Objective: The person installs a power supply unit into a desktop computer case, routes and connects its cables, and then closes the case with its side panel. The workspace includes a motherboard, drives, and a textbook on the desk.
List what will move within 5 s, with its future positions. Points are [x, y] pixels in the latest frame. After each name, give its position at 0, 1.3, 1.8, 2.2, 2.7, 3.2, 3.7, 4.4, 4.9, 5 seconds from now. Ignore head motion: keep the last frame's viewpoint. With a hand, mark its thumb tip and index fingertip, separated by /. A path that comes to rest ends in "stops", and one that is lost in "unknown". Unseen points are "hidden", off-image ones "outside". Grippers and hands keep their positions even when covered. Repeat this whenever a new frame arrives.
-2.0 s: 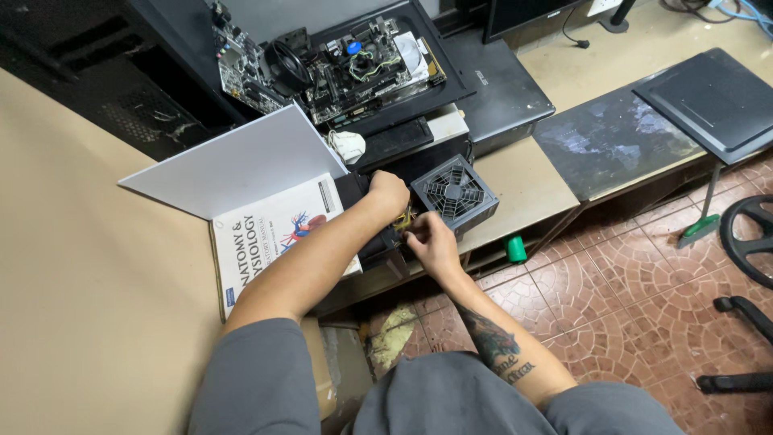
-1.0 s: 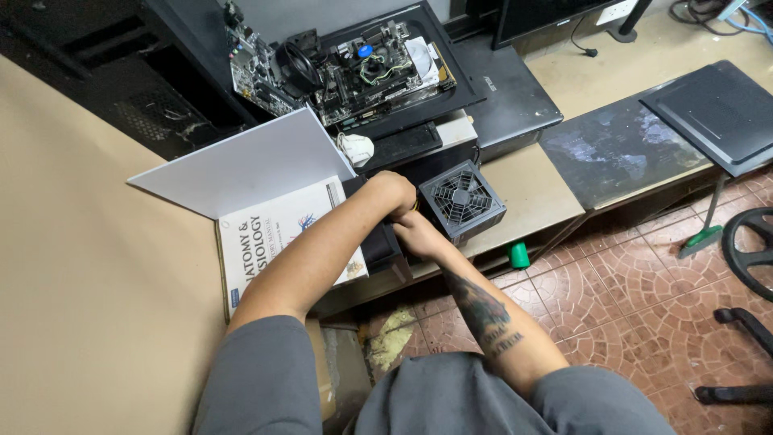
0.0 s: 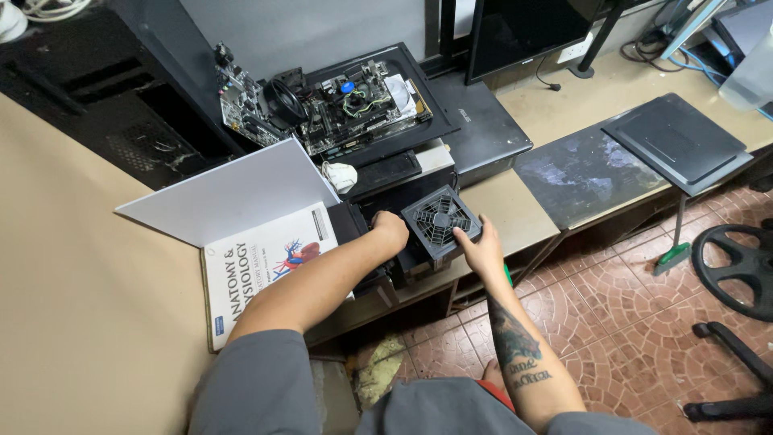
black power supply unit with fan grille: [442, 225] [414, 229] [421, 224] [414, 224] [408, 227] [418, 210] [418, 215] [412, 222] stops
left hand: [396, 239]/[395, 237] [387, 243]/[385, 237] [387, 262]/[392, 253] [458, 244]/[463, 223] [454, 236]/[451, 224] [389, 225]/[386, 223] [386, 242]/[384, 228] [427, 221]/[428, 205] [428, 251]/[437, 208] [431, 251]/[436, 207]
right hand: [456, 227]/[483, 212] [440, 234]/[439, 223] [431, 269]/[436, 264] [468, 247]/[453, 252] [459, 232]/[453, 226] [399, 237]/[395, 227] [389, 250]/[386, 237] [433, 230]/[437, 208] [443, 226]/[434, 219] [452, 228]/[443, 229]

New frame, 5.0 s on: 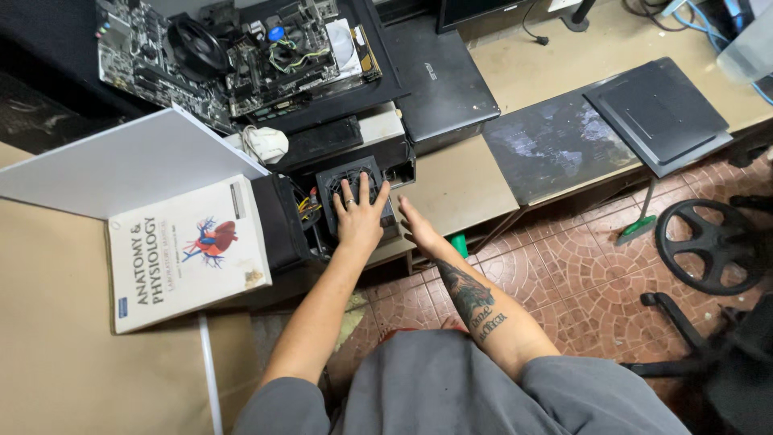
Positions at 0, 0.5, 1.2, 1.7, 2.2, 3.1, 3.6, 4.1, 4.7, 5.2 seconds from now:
black vented case side panel: [657, 115] [657, 115] [657, 115] [657, 115] [657, 115] [657, 115] [657, 115] [657, 115] [655, 120] [686, 111]
left hand: [380, 228]/[386, 181] [409, 222]/[404, 212] [343, 245]/[345, 249] [333, 244]/[349, 247] [340, 242]/[364, 232] [479, 238]/[482, 240] [595, 230]/[591, 230] [648, 186]/[643, 182] [644, 153]/[633, 147] [637, 130]/[614, 129]
right hand: [406, 203]/[400, 199] [404, 212]/[388, 220] [402, 186]/[395, 180] [402, 181]/[395, 182] [405, 197]/[396, 205] [541, 244]/[529, 239] [658, 256]/[640, 248] [706, 211]/[689, 207] [687, 162]/[681, 171] [732, 143]/[720, 143]

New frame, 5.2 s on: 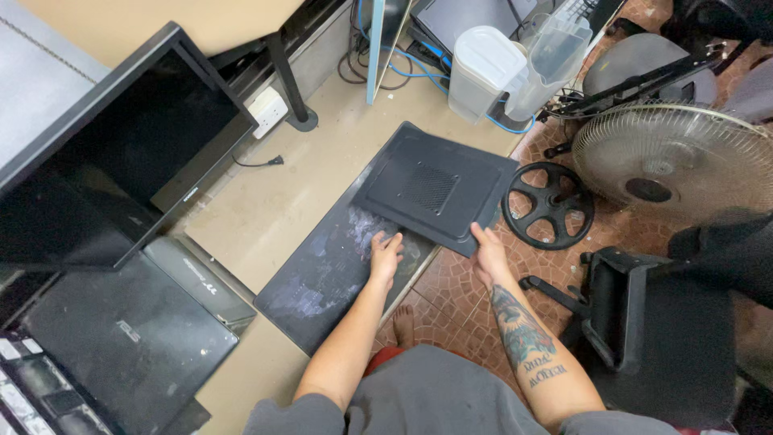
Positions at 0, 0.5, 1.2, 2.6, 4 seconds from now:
black vented case side panel: [431, 188] [472, 237] [507, 315] outside outside
left hand: [399, 236]/[384, 232] [441, 283]/[419, 262] [466, 372]/[438, 349] outside outside
right hand: [473, 226]/[467, 223] [533, 257]/[522, 254] [569, 328]/[569, 330] outside outside

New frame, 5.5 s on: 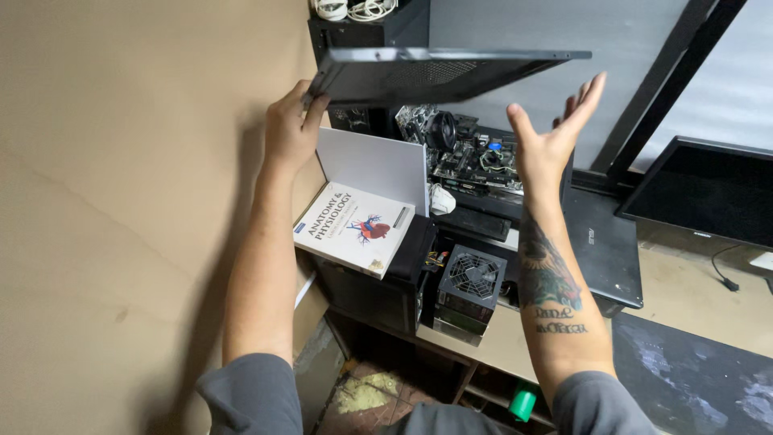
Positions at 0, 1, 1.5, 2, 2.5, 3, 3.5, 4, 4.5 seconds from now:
black vented case side panel: [441, 73] [404, 122] [429, 140] [428, 147] [418, 149] [418, 157] [388, 156] [379, 154] [369, 138]
left hand: [324, 95]/[322, 87] [325, 99]/[300, 71] [425, 126]/[424, 103] [423, 136]/[418, 130] [415, 166]/[409, 131] [417, 170]/[408, 122] [375, 218]/[335, 195] [450, 199]/[433, 173] [436, 174]/[422, 157]
right hand: [514, 106]/[603, 74] [456, 180]/[458, 179] [440, 201]/[440, 198] [441, 210]/[447, 211] [444, 218]/[451, 211] [443, 223]/[450, 220] [440, 220]/[449, 224] [439, 214]/[444, 211] [447, 208]/[452, 215]

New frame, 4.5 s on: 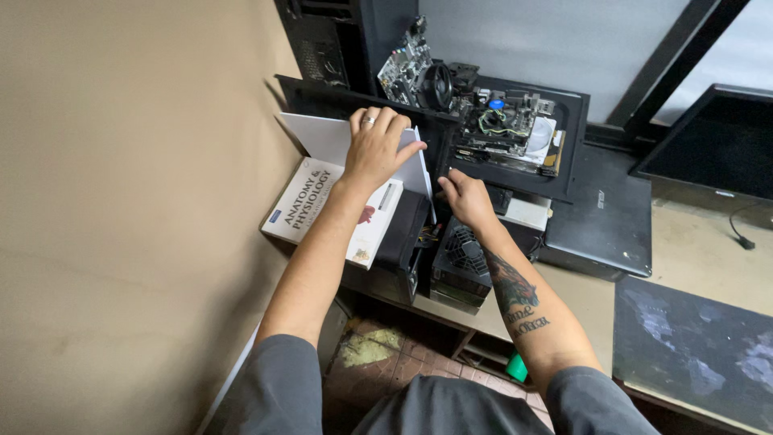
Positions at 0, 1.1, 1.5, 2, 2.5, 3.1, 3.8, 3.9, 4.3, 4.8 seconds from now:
black vented case side panel: [350, 104] [366, 139] [364, 138] [418, 81] [448, 97] [492, 116] [459, 113] [459, 120] [416, 128] [415, 145]
white flat panel: [344, 144] [367, 164] [367, 164] [386, 162] [382, 156] [380, 127] [289, 92] [247, 75] [192, 150] [216, 179]
left hand: [424, 145]/[408, 126] [372, 207]/[336, 182] [379, 211]/[352, 191] [378, 168]/[373, 147] [386, 152]/[397, 145] [414, 71]/[464, 59] unknown
right hand: [441, 178]/[447, 186] [436, 182]/[447, 169] [419, 153]/[418, 143] [506, 100]/[507, 92] [526, 114]/[528, 105] [521, 120]/[524, 114] [513, 113]/[515, 105] [489, 113]/[489, 106] [434, 126]/[433, 118] [415, 167]/[427, 146]

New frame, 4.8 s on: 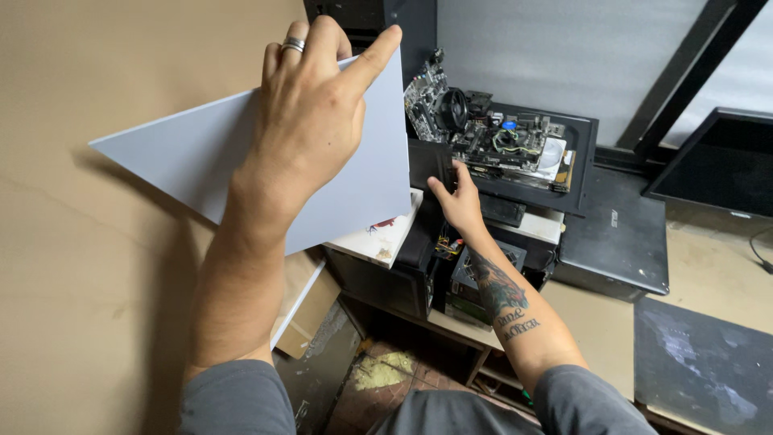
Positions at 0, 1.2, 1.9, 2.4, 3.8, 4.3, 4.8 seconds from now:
black vented case side panel: [429, 163] [378, 162] [378, 162] [378, 162] [378, 162] [372, 148] [423, 105]
white flat panel: [284, 157] [729, 332] [642, 208] [609, 202] [608, 186] stops
left hand: [348, 79]/[392, 37] [664, 351]/[666, 311] [628, 296]/[625, 250] [601, 238]/[597, 241] [416, 198]/[398, 182] [403, 203]/[377, 173] [404, 206]/[381, 178]
right hand: [431, 179]/[442, 162] outside [643, 197]/[656, 193] [640, 237]/[654, 233] [475, 191]/[485, 163] [407, 147]/[412, 128] [475, 104]/[486, 93]

